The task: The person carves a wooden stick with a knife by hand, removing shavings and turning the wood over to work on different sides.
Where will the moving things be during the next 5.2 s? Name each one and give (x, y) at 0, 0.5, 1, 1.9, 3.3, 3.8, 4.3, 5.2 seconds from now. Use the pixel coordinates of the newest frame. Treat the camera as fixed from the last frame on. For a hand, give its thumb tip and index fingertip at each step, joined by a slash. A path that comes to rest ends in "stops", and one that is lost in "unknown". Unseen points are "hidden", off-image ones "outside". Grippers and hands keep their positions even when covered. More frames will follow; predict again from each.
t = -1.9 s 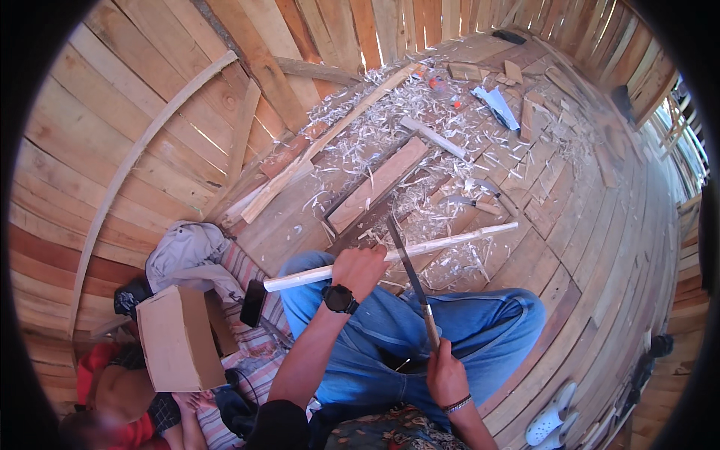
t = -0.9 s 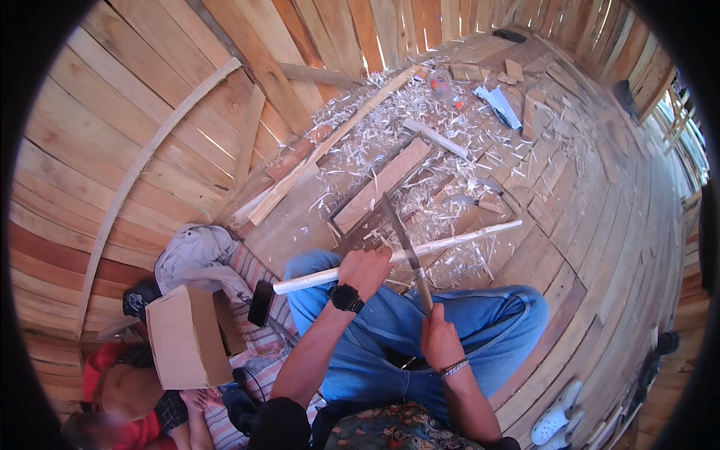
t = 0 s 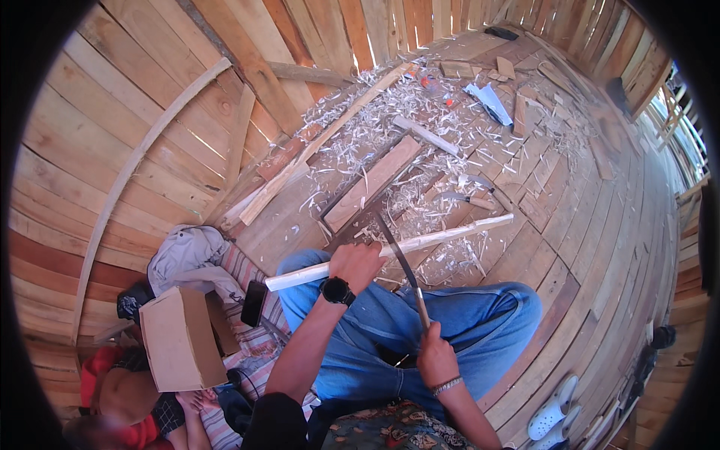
long knife with wooden handle: (416, 288) (411, 280) (410, 277) (406, 269) (420, 289) (425, 289) (422, 296) (423, 270)
right hand: (422, 337)/(429, 332) (419, 329)/(426, 325) (418, 326)/(425, 321) (416, 313)/(422, 308) (426, 342)/(435, 334) (429, 342)/(438, 332) (427, 345)/(435, 339) (430, 324)/(438, 318)

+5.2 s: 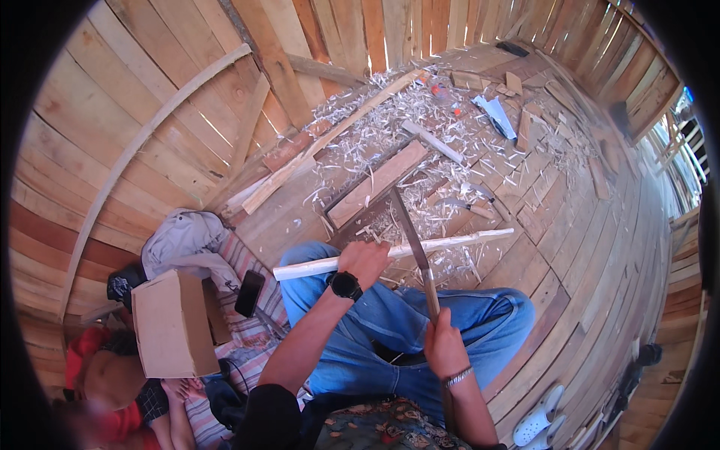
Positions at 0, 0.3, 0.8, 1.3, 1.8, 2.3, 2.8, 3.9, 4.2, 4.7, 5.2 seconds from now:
long knife with wooden handle: (425, 270) (414, 275) (425, 287) (423, 290) (425, 296) (428, 294) (425, 298) (422, 274) (419, 279) stops
right hand: (429, 323)/(437, 318) (421, 319)/(429, 314) (428, 339)/(438, 333) (427, 342)/(437, 337) (428, 347)/(437, 340) (430, 346)/(439, 338) (431, 349)/(439, 342) (427, 325)/(436, 319) (425, 328)/(433, 322) stops

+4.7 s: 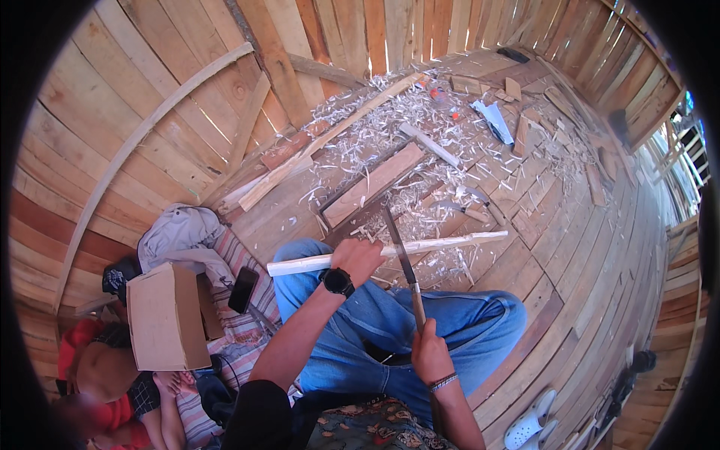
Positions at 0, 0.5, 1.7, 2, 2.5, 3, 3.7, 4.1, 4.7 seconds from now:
long knife with wooden handle: (414, 285) (415, 281) (404, 265) (404, 263) (419, 266) (411, 277) (416, 285) (416, 288) (396, 252)
right hand: (417, 333)/(425, 328) (418, 332)/(426, 327) (410, 311)/(417, 306) (407, 307)/(415, 302) (423, 318)/(431, 312) (415, 327)/(424, 321) (419, 335)/(429, 328) (418, 338)/(427, 330) (407, 302)/(414, 296)

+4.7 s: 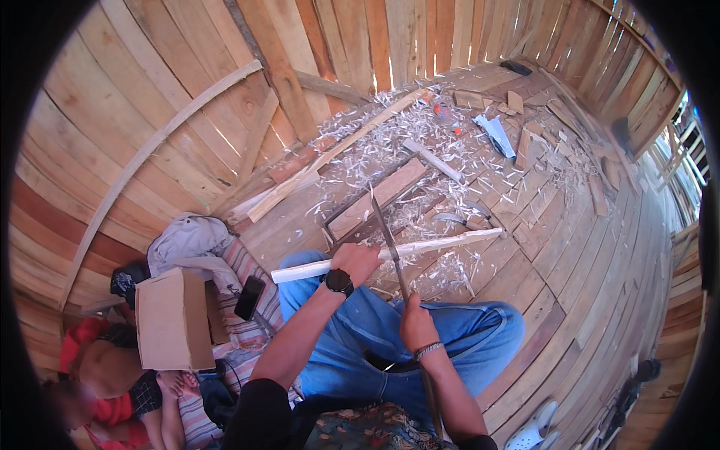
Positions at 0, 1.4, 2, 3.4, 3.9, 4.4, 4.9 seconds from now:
long knife with wooden handle: (397, 263) (401, 266) (410, 283) (410, 285) (400, 264) (410, 288) (407, 281)
right hand: (407, 312)/(414, 306) (410, 312)/(417, 306) (416, 330)/(423, 327) (415, 333)/(424, 329) (408, 310)/(415, 304) (413, 337)/(422, 330) (410, 326)/(417, 320)

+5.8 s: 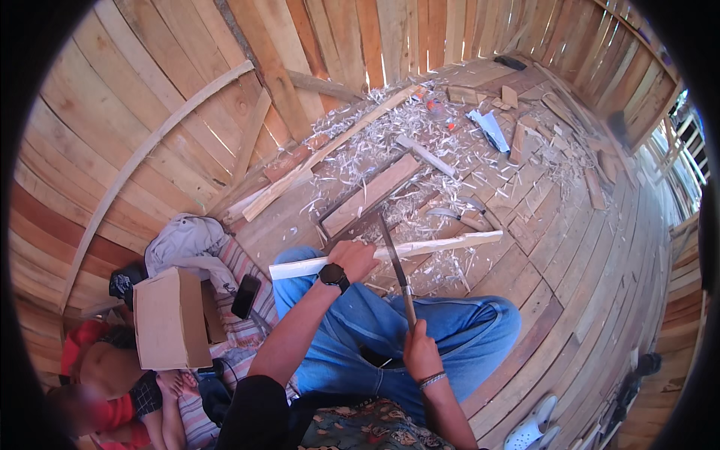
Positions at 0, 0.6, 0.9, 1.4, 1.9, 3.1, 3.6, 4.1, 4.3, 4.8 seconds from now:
long knife with wooden handle: (405, 287) (395, 253) (406, 275) (407, 285) (398, 258) (401, 297) (409, 298) (409, 300) (410, 300) (407, 277)
left hand: (377, 263)/(370, 253) (379, 264)/(371, 255) (380, 264)/(371, 255) (379, 264)/(371, 254) (380, 266)/(372, 259) (366, 269)/(348, 264) (373, 265)/(356, 259) (374, 266)/(356, 259) (373, 264)/(356, 257) (373, 263)/(360, 252)
right hand: (408, 333)/(417, 329) (400, 297)/(407, 289) (411, 323)/(420, 318) (409, 333)/(418, 327) (404, 302)/(411, 295) (403, 344)/(413, 337) (409, 345)/(417, 338) (411, 347)/(419, 340) (412, 347)/(420, 340) (410, 320)/(418, 314)

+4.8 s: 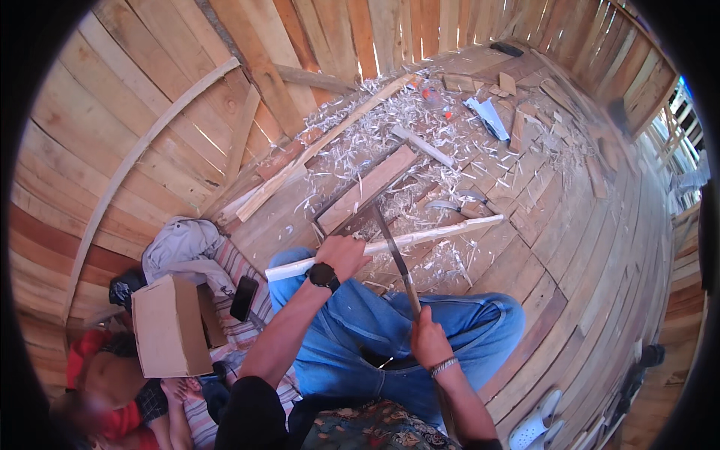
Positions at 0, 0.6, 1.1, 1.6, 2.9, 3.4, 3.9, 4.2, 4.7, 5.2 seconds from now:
pale carved wooden stick: (387, 244) (389, 246) (387, 245) (386, 245) (387, 247) (389, 252) (394, 247) (396, 243) (398, 242) (403, 252)
long knife with wooden handle: (406, 276) (421, 263) (415, 291) (414, 295) (406, 275) (406, 277) (411, 290) (414, 298) (402, 278) (400, 273)
right hand: (411, 320)/(418, 314) (426, 312)/(435, 305) (419, 339)/(428, 332) (417, 344)/(427, 336) (414, 326)/(423, 319) (414, 325)/(422, 319) (416, 339)/(424, 334) (418, 345)/(425, 340) (414, 333)/(419, 326) (409, 332)/(414, 323)

